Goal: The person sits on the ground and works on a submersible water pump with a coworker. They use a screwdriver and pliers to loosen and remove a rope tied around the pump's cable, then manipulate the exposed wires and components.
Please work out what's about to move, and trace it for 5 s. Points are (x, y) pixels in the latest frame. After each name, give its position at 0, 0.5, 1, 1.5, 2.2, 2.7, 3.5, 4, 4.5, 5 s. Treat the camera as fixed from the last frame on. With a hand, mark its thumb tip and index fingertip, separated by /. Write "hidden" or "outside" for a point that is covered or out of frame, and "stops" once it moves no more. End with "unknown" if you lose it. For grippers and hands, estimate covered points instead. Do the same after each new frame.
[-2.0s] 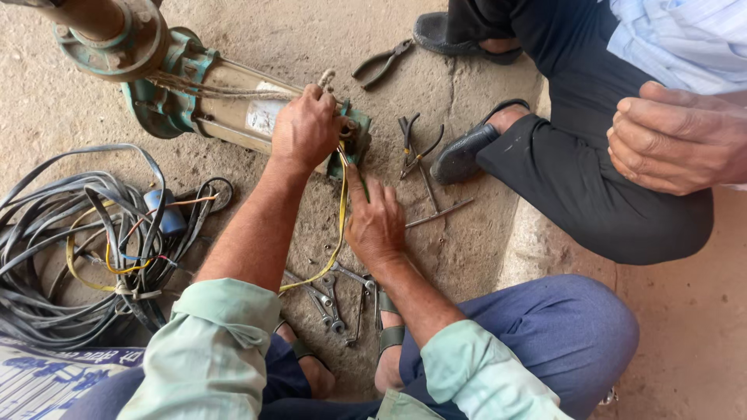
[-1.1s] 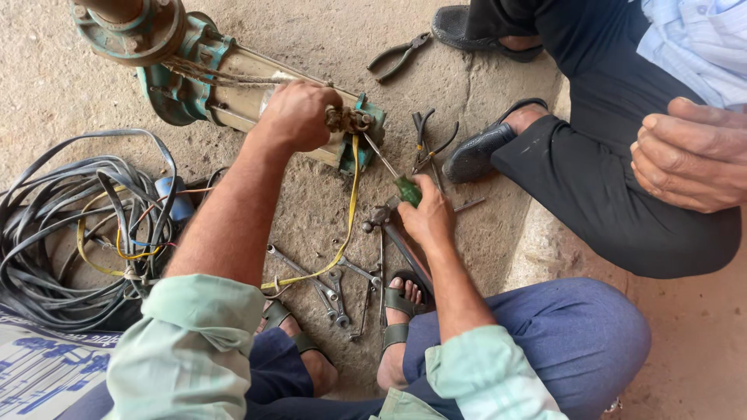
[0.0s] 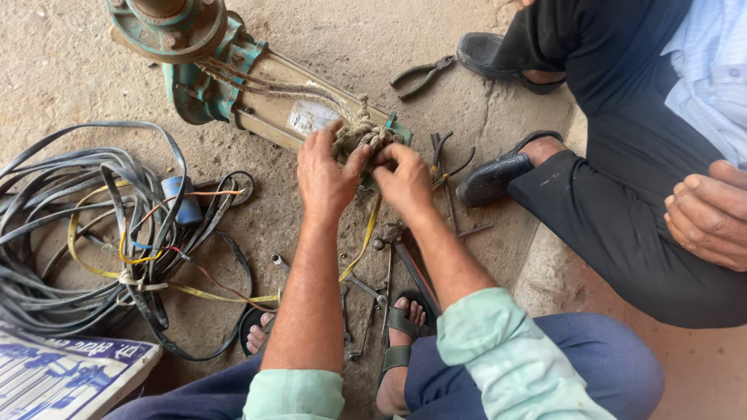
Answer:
knotted beige rope: (360, 135) (378, 132) (394, 136) (396, 126) (377, 131) (362, 134) (366, 132) (366, 130) (359, 130) (385, 120)
left hand: (361, 150)/(334, 128) (408, 178)/(400, 166) (341, 123)/(333, 109) (400, 136)/(373, 118) (358, 151)/(363, 150) (342, 159)/(333, 146) (350, 142)/(351, 142) (350, 142)/(346, 134) (343, 114)/(332, 101) (345, 132)/(331, 122)
right hand: (379, 168)/(380, 162) (378, 146)/(387, 127) (419, 141)/(423, 137) (467, 96)/(472, 85) (379, 262)/(384, 252) (418, 247)/(425, 248) (406, 245)/(413, 245) (396, 211)/(398, 211) (359, 259)/(365, 247) (379, 249)/(387, 245)

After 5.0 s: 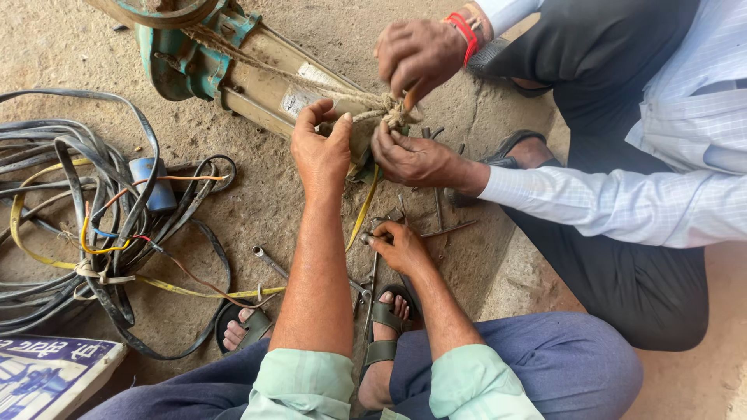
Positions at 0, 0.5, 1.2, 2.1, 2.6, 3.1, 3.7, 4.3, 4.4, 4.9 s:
knotted beige rope: (383, 110) (384, 111) (372, 108) (356, 109) (380, 112) stops
left hand: (346, 119)/(331, 107) (342, 140)/(336, 123) (360, 121)/(357, 89) (351, 108)/(343, 106) (284, 94)/(302, 96) (227, 50)/(241, 50) (256, 18)/(278, 17) (126, 4)/outside (100, 3)/outside (66, 167)/(131, 161)
right hand: (370, 242)/(377, 238) (371, 240)/(377, 238) (367, 241)/(373, 237) (367, 246)/(371, 239) (347, 391)/(344, 372) (436, 138)/(450, 134) (387, 201)/(397, 198) (329, 275)/(335, 266) (319, 291)/(325, 281) (328, 322)/(332, 306)

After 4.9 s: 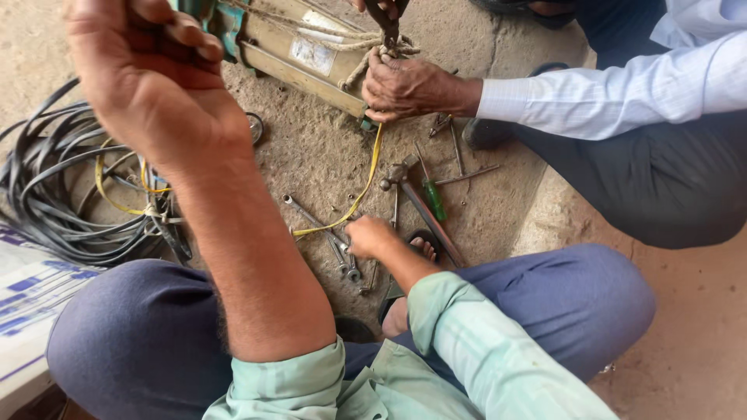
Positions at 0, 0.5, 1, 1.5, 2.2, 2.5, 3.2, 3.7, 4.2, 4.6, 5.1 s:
left hand: (91, 10)/(134, 12) (265, 55)/(280, 66) (362, 34)/(356, 28) (384, 74)/(377, 63) (396, 42)/(387, 25) (382, 36)/(381, 29) (370, 53)/(363, 33) (369, 49)/(365, 38) (367, 48)/(366, 33) (377, 52)/(363, 30) (384, 59)/(376, 32)
right hand: (350, 251)/(354, 238) (336, 223)/(338, 210) (342, 167)/(346, 161) (352, 174)/(356, 167) (405, 110)/(402, 103) (401, 82)/(402, 70) (399, 51)/(402, 42) (384, 55)/(392, 45) (386, 48)/(391, 39) (395, 42)/(395, 33) (393, 50)/(407, 36)

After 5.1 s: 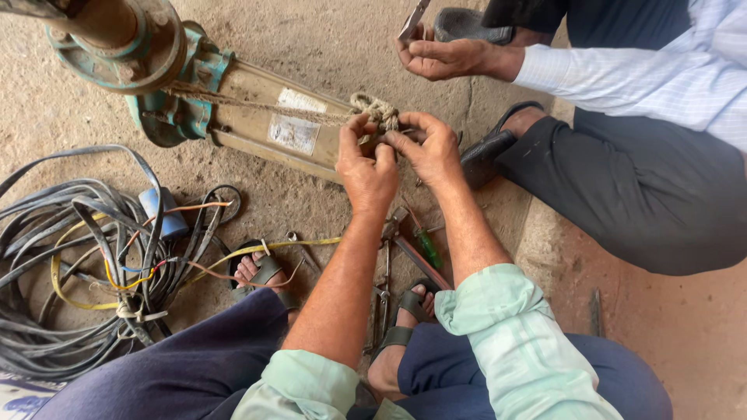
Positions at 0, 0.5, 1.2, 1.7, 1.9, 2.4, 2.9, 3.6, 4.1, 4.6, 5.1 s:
knotted beige rope: (371, 112) (374, 114) (370, 116) (371, 116) (372, 119) (372, 117) (375, 115) (366, 117) (378, 141) (375, 140) (366, 143)
left hand: (380, 147)/(369, 120) (368, 133)/(358, 102) (297, 120)/(297, 110) (369, 135)/(361, 129) (366, 140)/(359, 137) (331, 116)/(320, 117) (366, 136)/(356, 135) (364, 154)/(360, 141) (378, 124)/(355, 95) (358, 131)/(357, 125) (326, 130)/(328, 132)
right hand: (388, 135)/(401, 116) (402, 133)/(396, 121) (393, 132)/(396, 110) (398, 135)/(401, 114) (397, 136)/(399, 114) (391, 133)/(395, 106) (395, 135)/(397, 110) (387, 109)/(397, 89) (394, 178)/(398, 164) (402, 155)/(412, 141) (398, 140)/(402, 122)

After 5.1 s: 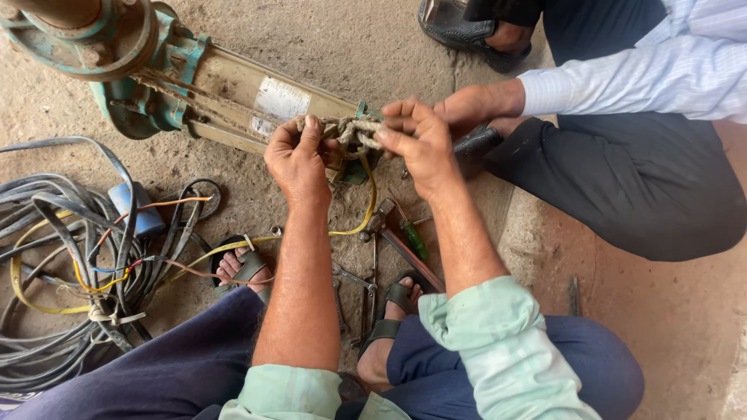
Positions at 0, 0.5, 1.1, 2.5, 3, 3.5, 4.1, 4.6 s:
knotted beige rope: (350, 133) (351, 136) (361, 136) (349, 141) (348, 139) (346, 127) (349, 118) (342, 110)
left hand: (308, 119)/(310, 122) (309, 123)/(315, 129) (350, 145)/(346, 158) (345, 130)/(360, 117) (333, 126)/(334, 119) (296, 39)/(292, 43) outside outside
right hand: (383, 130)/(387, 111) (373, 146)/(374, 127) (374, 149)/(376, 124) (371, 166)/(380, 121) (357, 162)/(354, 108) (348, 140)/(345, 129) (355, 138)/(352, 115) (351, 119)/(350, 106)

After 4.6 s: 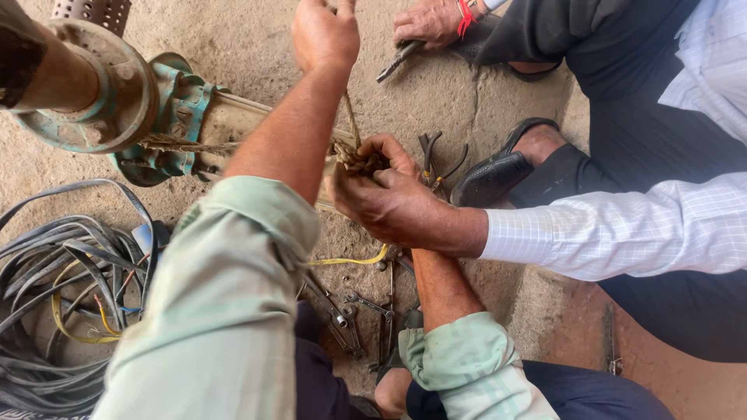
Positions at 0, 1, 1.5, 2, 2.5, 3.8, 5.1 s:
knotted beige rope: (353, 154) (367, 174) (371, 177) (376, 175) (384, 166) (390, 160) (388, 146)
left hand: outside/(336, 12) (349, 171)/(349, 158) (359, 206)/(350, 175) (357, 169)/(356, 167) (367, 174)/(366, 144) (373, 179)/(363, 146) (373, 167)/(371, 148)
right hand: (361, 169)/(360, 154) (390, 184)/(396, 160) (381, 195)/(384, 161) (390, 192)/(389, 151) (402, 184)/(402, 158) (446, 158)/(455, 139) (391, 165)/(409, 142)

